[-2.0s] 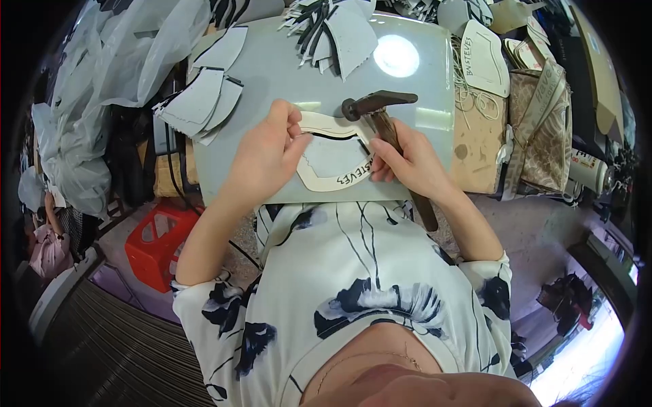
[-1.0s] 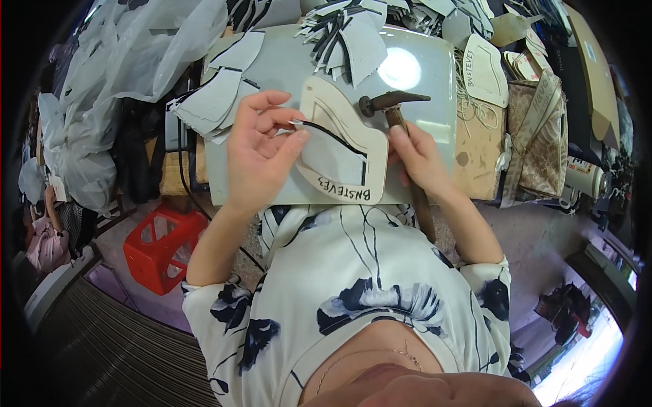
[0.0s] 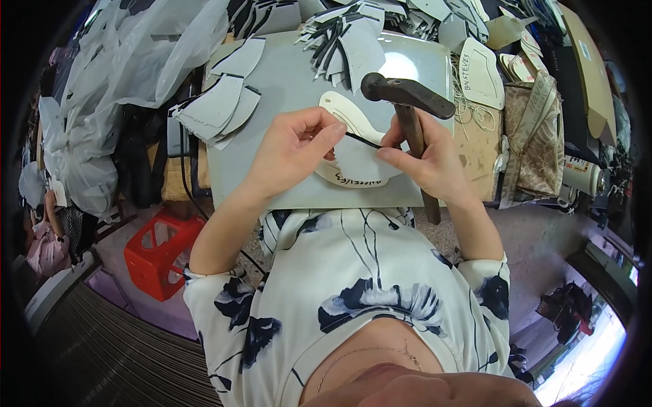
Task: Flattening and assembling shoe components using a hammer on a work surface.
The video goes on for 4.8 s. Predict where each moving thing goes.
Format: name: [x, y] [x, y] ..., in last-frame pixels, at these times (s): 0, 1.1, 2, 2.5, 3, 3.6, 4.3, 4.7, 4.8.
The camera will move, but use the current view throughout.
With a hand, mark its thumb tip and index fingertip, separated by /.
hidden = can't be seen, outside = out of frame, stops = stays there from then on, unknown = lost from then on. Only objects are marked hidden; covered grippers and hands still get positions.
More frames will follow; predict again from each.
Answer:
wooden-handled hammer: [410, 122] [412, 117] [409, 119] [410, 129] [410, 139] [409, 119] [406, 129] [397, 135] [396, 134]
cream template marked BNSTEVE3: [354, 146] [346, 143] [346, 147] [350, 151] [353, 156] [352, 164] stops
grey shoe piece with black trim: [359, 158] [217, 100] stops
grey shoe piece with black trim: [363, 55] [363, 55] [361, 43] [359, 43] [330, 136] [352, 164] [355, 163] stops
left hand: [339, 128]/[344, 134] [219, 111]/[193, 88] [359, 62]/[350, 30] [358, 57]/[346, 43] [329, 142]/[326, 121] [350, 169]/[359, 136] [346, 161]/[357, 128] [348, 169]/[354, 137] [344, 170]/[347, 139]
right hand: [382, 155]/[390, 128] [391, 129]/[395, 126] [394, 128]/[396, 132] unknown

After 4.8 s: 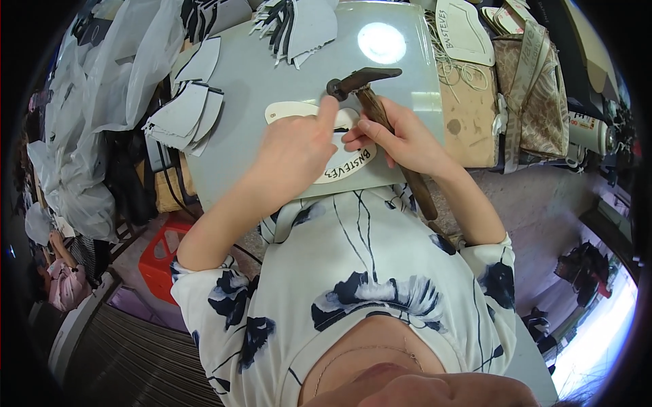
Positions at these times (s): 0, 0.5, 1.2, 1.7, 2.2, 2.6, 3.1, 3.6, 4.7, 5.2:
wooden-handled hammer: [375, 107] [377, 108] [374, 110] [372, 122] [367, 116] [398, 106] [368, 120] [371, 121] [365, 121] [356, 129]
cream template marked BNSTEVE3: [336, 146] [329, 146] [328, 148] [320, 149] [318, 152] [323, 148] [324, 140] stops
grey shoe piece with black trim: [337, 148] [324, 145] [326, 149] [324, 149] [321, 153] [323, 147] [326, 140] [330, 143] [328, 144] [322, 149]
left hand: [325, 155]/[323, 122] [313, 150]/[301, 116] [316, 157]/[304, 125] [312, 157]/[303, 125] [310, 160]/[303, 134] [311, 157]/[300, 134] [307, 144]/[303, 120] [312, 144]/[320, 127] [307, 146]/[315, 127] [300, 146]/[312, 129]
right hand: [363, 121]/[357, 118] [364, 120]/[363, 121] [362, 120]/[361, 125] [359, 132]/[364, 140] [353, 128]/[361, 136] [381, 123]/[395, 112] [371, 134]/[389, 125] [368, 135]/[392, 130] [366, 134]/[391, 128] [359, 136]/[384, 127]

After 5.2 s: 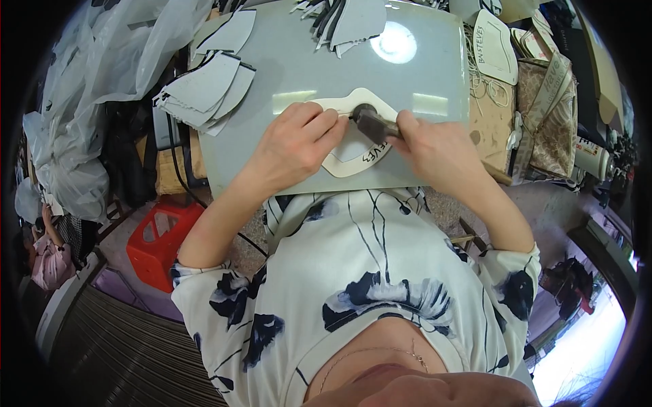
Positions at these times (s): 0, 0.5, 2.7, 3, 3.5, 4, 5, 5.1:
wooden-handled hammer: [389, 128] [393, 125] [374, 138] [362, 132] [374, 124] [356, 126] [351, 118] [338, 129]
cream template marked BNSTEVE3: [348, 135] [347, 135] [342, 136] [340, 135] [340, 136] stops
grey shoe piece with black trim: [349, 143] [348, 141] [340, 144] [339, 144] [341, 143] [340, 145] stops
left hand: [326, 138]/[343, 122] [325, 136]/[337, 122] [311, 141]/[320, 124] [311, 140]/[319, 124] [307, 144]/[311, 125] [308, 144]/[309, 128] [304, 144]/[298, 127] [305, 143]/[296, 123]
right hand: [392, 135]/[416, 130] [396, 138]/[411, 130] [374, 139]/[394, 132] [364, 144]/[392, 139] [366, 134]/[393, 129] [359, 139]/[382, 132] [345, 133]/[373, 123] [340, 135]/[369, 124]

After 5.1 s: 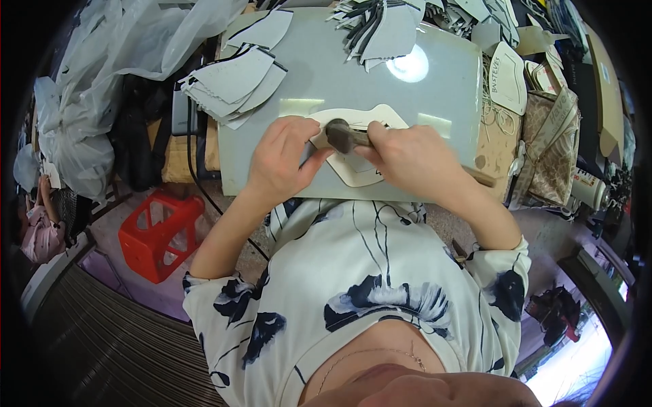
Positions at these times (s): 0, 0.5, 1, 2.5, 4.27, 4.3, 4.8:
wooden-handled hammer: [359, 139] [423, 121] [410, 134] [414, 118] [421, 94] [422, 93] [416, 95]
cream template marked BNSTEVE3: [354, 148] [360, 147] [359, 147] [366, 146] [370, 120] stops
grey shoe piece with black trim: [352, 157] [360, 150] [358, 151] [364, 149] [368, 123] stops
left hand: [322, 149]/[318, 128] [321, 151]/[316, 125] [317, 143]/[317, 123] [347, 145]/[347, 118] [342, 79]/[352, 63] [340, 78]/[348, 64] [343, 109]/[341, 110]
right hand: [360, 146]/[388, 138] [405, 139]/[425, 139] [407, 145]/[420, 140] [405, 122]/[404, 137] [414, 99]/[402, 105] [414, 99]/[401, 105] [407, 102]/[398, 108]

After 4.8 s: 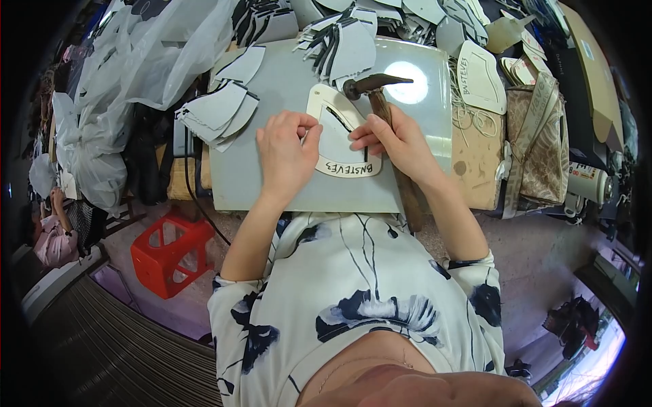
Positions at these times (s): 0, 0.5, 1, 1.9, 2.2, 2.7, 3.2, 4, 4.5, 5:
wooden-handled hammer: [381, 109] [380, 109] [380, 108] [380, 110] [378, 111] [380, 111] [387, 116] [384, 105] [404, 102] [401, 101]
grey shoe piece with black trim: [339, 139] [339, 140] [340, 140] [339, 142] [342, 144] [345, 147] [321, 129] [237, 109] [207, 108] [209, 104]
left hand: [316, 129]/[314, 131] [317, 130]/[313, 128] [321, 138]/[312, 120] [324, 138]/[320, 133] [324, 138]/[324, 136] [328, 139]/[309, 123] [291, 122]/[259, 109] [223, 109]/[231, 122] [239, 104]/[226, 96] [352, 66]/[332, 50]
right hand: [371, 116]/[366, 123] [370, 115]/[365, 123] [369, 115]/[366, 123] [368, 117]/[365, 125] [367, 117]/[366, 126] [367, 116]/[367, 125] [360, 135]/[370, 128] [355, 121]/[366, 119] [387, 104]/[387, 110] [383, 104]/[381, 108]

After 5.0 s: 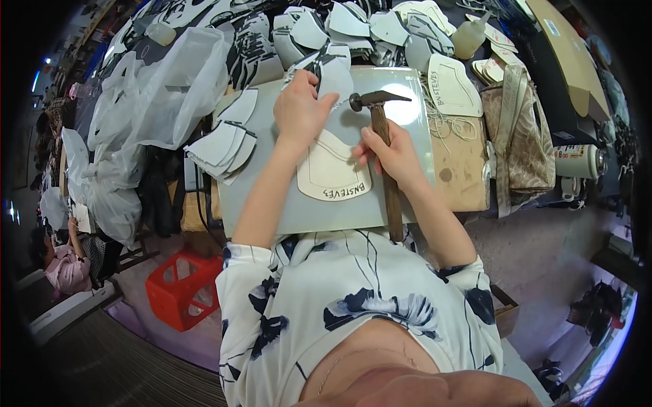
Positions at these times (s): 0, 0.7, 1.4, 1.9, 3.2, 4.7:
wooden-handled hammer: [380, 124] [386, 145] [382, 139] [378, 167] [394, 145] [411, 154]
cream template marked BNSTEVE3: [333, 169] [333, 172] [321, 184] [323, 184] [337, 184] [340, 181]
grey shoe piece with black trim: [334, 77] [317, 178] [318, 184] [317, 144] [332, 181] [340, 182]
left hand: [334, 99]/[315, 87] [307, 175]/[322, 158] [310, 177]/[328, 167] [306, 150]/[303, 130] [325, 175]/[341, 166] [346, 195]/[334, 162]
right hand: [364, 130]/[364, 134] [375, 149]/[373, 158] [370, 141]/[368, 145] [366, 173]/[365, 177] [383, 147]/[379, 154] [401, 166]/[407, 160]

